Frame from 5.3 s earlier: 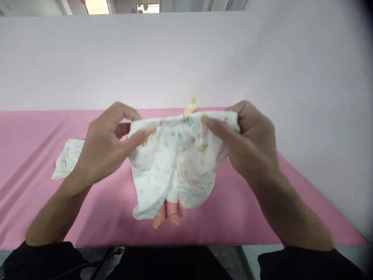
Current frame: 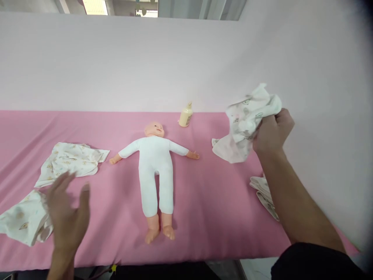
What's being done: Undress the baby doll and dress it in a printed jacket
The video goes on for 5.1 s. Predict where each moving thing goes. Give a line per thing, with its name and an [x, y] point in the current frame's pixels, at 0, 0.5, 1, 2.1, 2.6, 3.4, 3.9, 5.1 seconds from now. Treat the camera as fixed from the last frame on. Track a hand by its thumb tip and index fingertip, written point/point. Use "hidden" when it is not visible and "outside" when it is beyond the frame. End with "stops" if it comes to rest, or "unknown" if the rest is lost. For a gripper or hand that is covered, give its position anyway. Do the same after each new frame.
white printed baby jacket: [246, 124] [187, 146] [166, 161] [179, 148] [199, 159] [162, 223] [148, 250] [163, 234]
left hand: [88, 187]/[75, 171] [187, 155]/[194, 143] [146, 143]/[155, 136] [164, 152]/[153, 126] [184, 171]/[176, 175] [158, 192]/[172, 188] [144, 220]/[166, 226] unknown
right hand: [262, 116]/[266, 116] [207, 124]/[209, 126] [187, 149]/[183, 134] [192, 126]/[179, 124] [227, 120]/[215, 127] [187, 172]/[177, 152] [179, 242]/[167, 227] [213, 230]/[222, 226]

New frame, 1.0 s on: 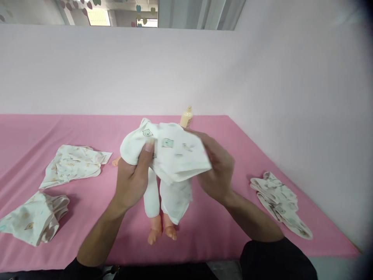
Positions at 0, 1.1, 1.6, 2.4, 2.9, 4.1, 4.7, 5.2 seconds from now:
white printed baby jacket: [169, 159] [181, 148] [199, 158] [166, 216] [154, 242] [167, 229] [143, 256] [141, 193]
left hand: [151, 142]/[159, 137] [167, 152]/[156, 128] [185, 170]/[178, 173] [162, 188]/[175, 184] [149, 214]/[170, 219] unknown
right hand: [188, 148]/[184, 134] [193, 127]/[180, 126] [224, 122]/[214, 128] [189, 170]/[179, 151] [182, 236]/[170, 223] [214, 223]/[222, 221] [223, 232]/[216, 231] [171, 156]/[172, 158]

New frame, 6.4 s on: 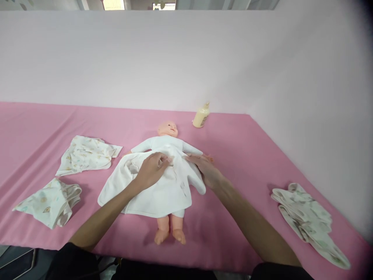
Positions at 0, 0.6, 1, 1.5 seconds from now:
left hand: [169, 158]/[166, 163] [152, 154]/[150, 161] [156, 151]/[156, 153] [158, 153]/[160, 158]
right hand: [183, 158]/[181, 160] [188, 153]/[184, 157] [183, 147]/[174, 154] [179, 146]/[169, 151]

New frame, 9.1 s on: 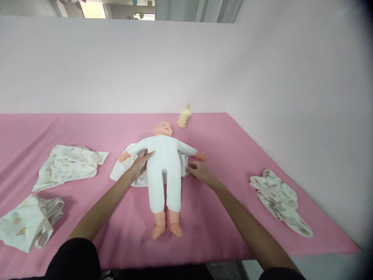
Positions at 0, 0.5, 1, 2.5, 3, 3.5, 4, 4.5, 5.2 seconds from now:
right hand: [187, 168]/[189, 169] [204, 153]/[204, 152] [202, 157]/[203, 160] [129, 152]/[129, 154] [130, 152]/[129, 153] [130, 155]/[129, 154] [130, 151]/[127, 148] [127, 155]/[124, 147] [130, 155]/[130, 149]

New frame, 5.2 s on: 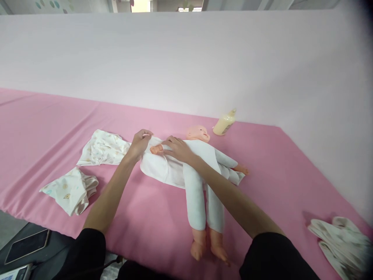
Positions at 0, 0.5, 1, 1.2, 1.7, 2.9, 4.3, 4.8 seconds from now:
white printed baby jacket: [169, 169] [172, 172] [176, 176] [172, 174] [173, 171] [177, 151] [222, 175] [228, 171]
left hand: [151, 136]/[152, 135] [164, 136]/[168, 136] [185, 145]/[190, 145] [179, 147]/[179, 142] [181, 142]/[180, 137] [238, 165]/[240, 163] [242, 162]/[249, 155] [247, 167]/[246, 158]

